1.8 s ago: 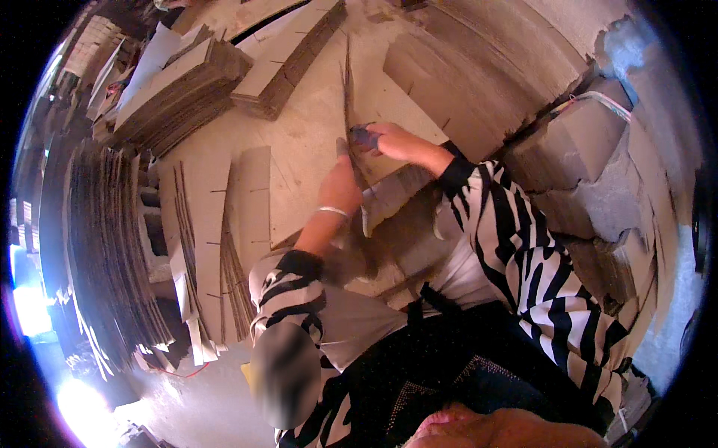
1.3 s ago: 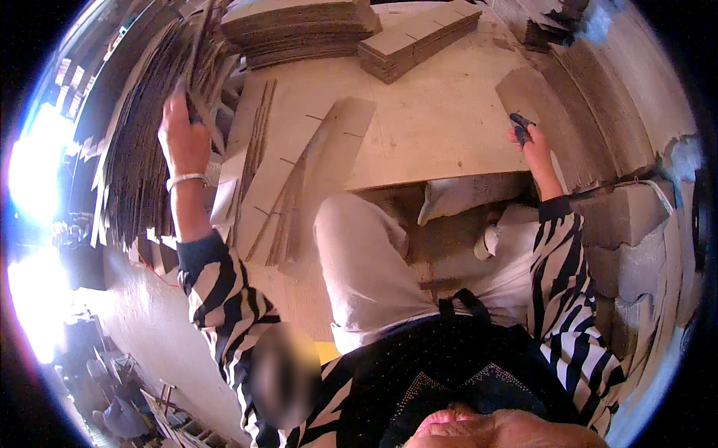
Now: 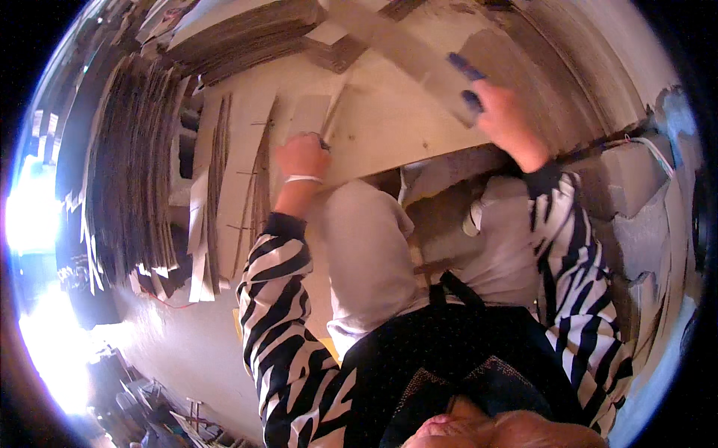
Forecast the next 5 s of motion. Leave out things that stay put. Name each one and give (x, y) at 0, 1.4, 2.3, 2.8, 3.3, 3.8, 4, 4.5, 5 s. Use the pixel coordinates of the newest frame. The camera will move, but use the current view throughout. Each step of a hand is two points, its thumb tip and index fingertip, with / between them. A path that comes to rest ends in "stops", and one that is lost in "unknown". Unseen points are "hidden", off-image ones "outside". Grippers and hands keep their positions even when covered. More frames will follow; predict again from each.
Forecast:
short slotted cardboard strip: (398, 50) (385, 91) (396, 90) (416, 67) stops
long slotted cardboard strip: (306, 157) (392, 130) (392, 130) (392, 130) (392, 130) (392, 130) (392, 130) (392, 130) (390, 151)
long slotted cardboard strip: (245, 179) (318, 172) (342, 132) (348, 130) (348, 130) (359, 119) (351, 121) (329, 169) (322, 151)
short slotted cardboard strip: hidden hidden hidden hidden (503, 72) (404, 56) (407, 46) (360, 136) (342, 136)
short slotted cardboard strip: hidden hidden hidden hidden hidden (404, 78) (382, 70) (436, 101) (436, 101)
left hand: (316, 146)/(313, 143) (319, 174)/(317, 162) (342, 114)/(345, 105) (301, 203)/(275, 180) (309, 171)/(306, 166) (339, 157)/(333, 140) (348, 179)/(347, 161) (321, 195)/(315, 176) (311, 169)/(306, 162)
right hand: (470, 99)/(470, 89) (442, 132)/(427, 120) (441, 134)/(427, 124) (469, 98)/(467, 80) (531, 111)/(534, 98) (446, 73)/(454, 75) (443, 66)/(450, 65) (408, 140)/(401, 123) (407, 151)/(389, 138)

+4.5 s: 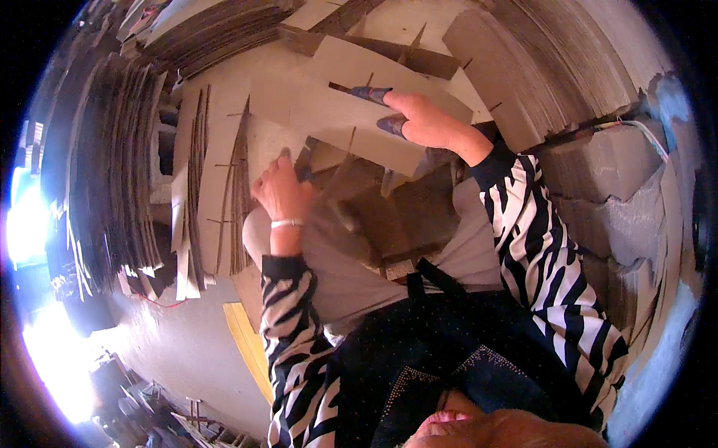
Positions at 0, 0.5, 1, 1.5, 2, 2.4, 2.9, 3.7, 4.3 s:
long slotted cardboard strip: (346, 166) (352, 161) (358, 156) (369, 139) (371, 127) stops
long slotted cardboard strip: (304, 157) (296, 139) (309, 136) (309, 136) (303, 138) (298, 133) (305, 126) (306, 110) (315, 107)
short slotted cardboard strip: (337, 121) (318, 122) (321, 125) (320, 140) (320, 147) (311, 149) (324, 137) (353, 140) (353, 140)
short slotted cardboard strip: (387, 78) (387, 78) (387, 78) (387, 78) (387, 78) (387, 78) (387, 78) (381, 54) (373, 67)
left hand: (298, 183)/(292, 164) (288, 157)/(283, 150) (340, 187)/(338, 174) (345, 184)/(341, 168) (284, 175)/(273, 163) (284, 166)/(280, 158) (293, 159)/(289, 151) (295, 133)/(289, 122) (304, 131)/(295, 110)
right hand: (383, 123)/(376, 106) (381, 135)/(363, 122) (388, 128)/(377, 121) (402, 148)/(378, 133) (394, 148)/(391, 137) (373, 161)/(352, 155) (382, 153)/(362, 146) (446, 82)/(446, 73) (428, 96)/(419, 86)

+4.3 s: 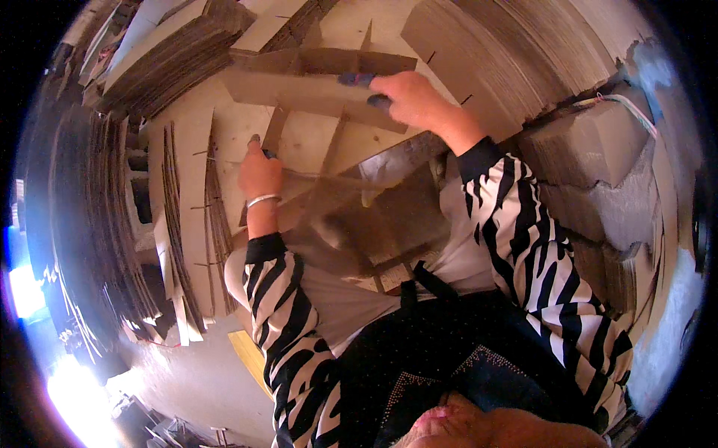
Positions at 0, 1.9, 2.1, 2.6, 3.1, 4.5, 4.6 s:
short slotted cardboard strip: (331, 62) (303, 66) (302, 88) hidden hidden hidden hidden
long slotted cardboard strip: (334, 143) (338, 139) (353, 168) (93, 197) hidden hidden hidden
long slotted cardboard strip: (271, 137) (286, 139) (342, 151) (88, 208) hidden hidden hidden
short slotted cardboard strip: (320, 179) (320, 211) (391, 234) hidden hidden hidden hidden
short slotted cardboard strip: (317, 94) (314, 132) (350, 160) hidden hidden hidden hidden
short slotted cardboard strip: hidden hidden hidden (443, 61) (443, 61) (343, 79) (338, 79)
long slotted cardboard strip: hidden hidden hidden (185, 221) (185, 216) (193, 216) (198, 211)
left hand: (268, 159)/(255, 139) (284, 181)/(276, 168) (364, 176)/(343, 140) (122, 240)/(110, 207) (193, 237)/(181, 226) (204, 180)/(194, 181) (208, 182)/(201, 182)
right hand: (388, 102)/(376, 92) (380, 106)/(370, 99) (358, 129)/(349, 133) (377, 110)/(370, 113) (430, 82)/(423, 77) (403, 101)/(394, 92) (397, 110)/(387, 102)

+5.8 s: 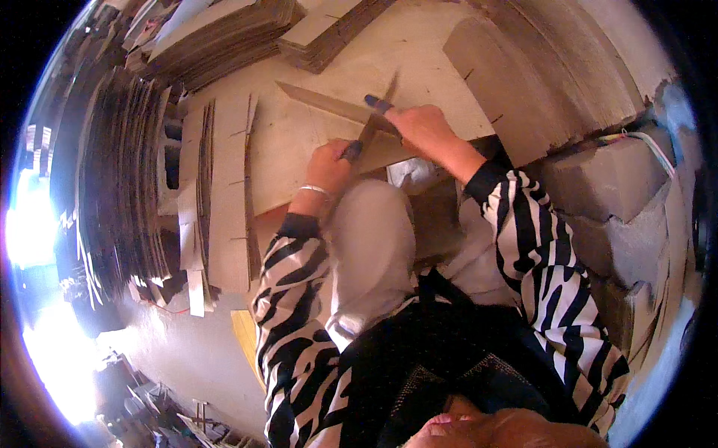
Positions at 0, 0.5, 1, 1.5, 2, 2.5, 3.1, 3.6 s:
short slotted cardboard strip: (342, 109) (342, 97) (340, 103) (381, 71) (400, 79) stops
long slotted cardboard strip: (355, 151) (381, 146) stops
long slotted cardboard strip: (231, 190) (241, 172) (322, 147) (339, 126) (339, 126) (321, 150) (319, 140) (319, 140)
short slotted cardboard strip: hidden hidden hidden (497, 86) (495, 91) (336, 117) (343, 121) (317, 149)
left hand: (349, 144)/(350, 134) (255, 156)/(253, 151) (306, 137)/(304, 129) (296, 139)/(291, 124) (281, 194)/(282, 180) (297, 172)/(297, 164) (333, 192)/(330, 177) (319, 229)/(322, 207)
right hand: (413, 124)/(401, 113) (413, 126)/(404, 117) (402, 133)/(388, 126) (417, 106)/(410, 96) (524, 131)/(528, 113) (391, 146)/(378, 120) (406, 137)/(388, 119) (384, 172)/(367, 162)

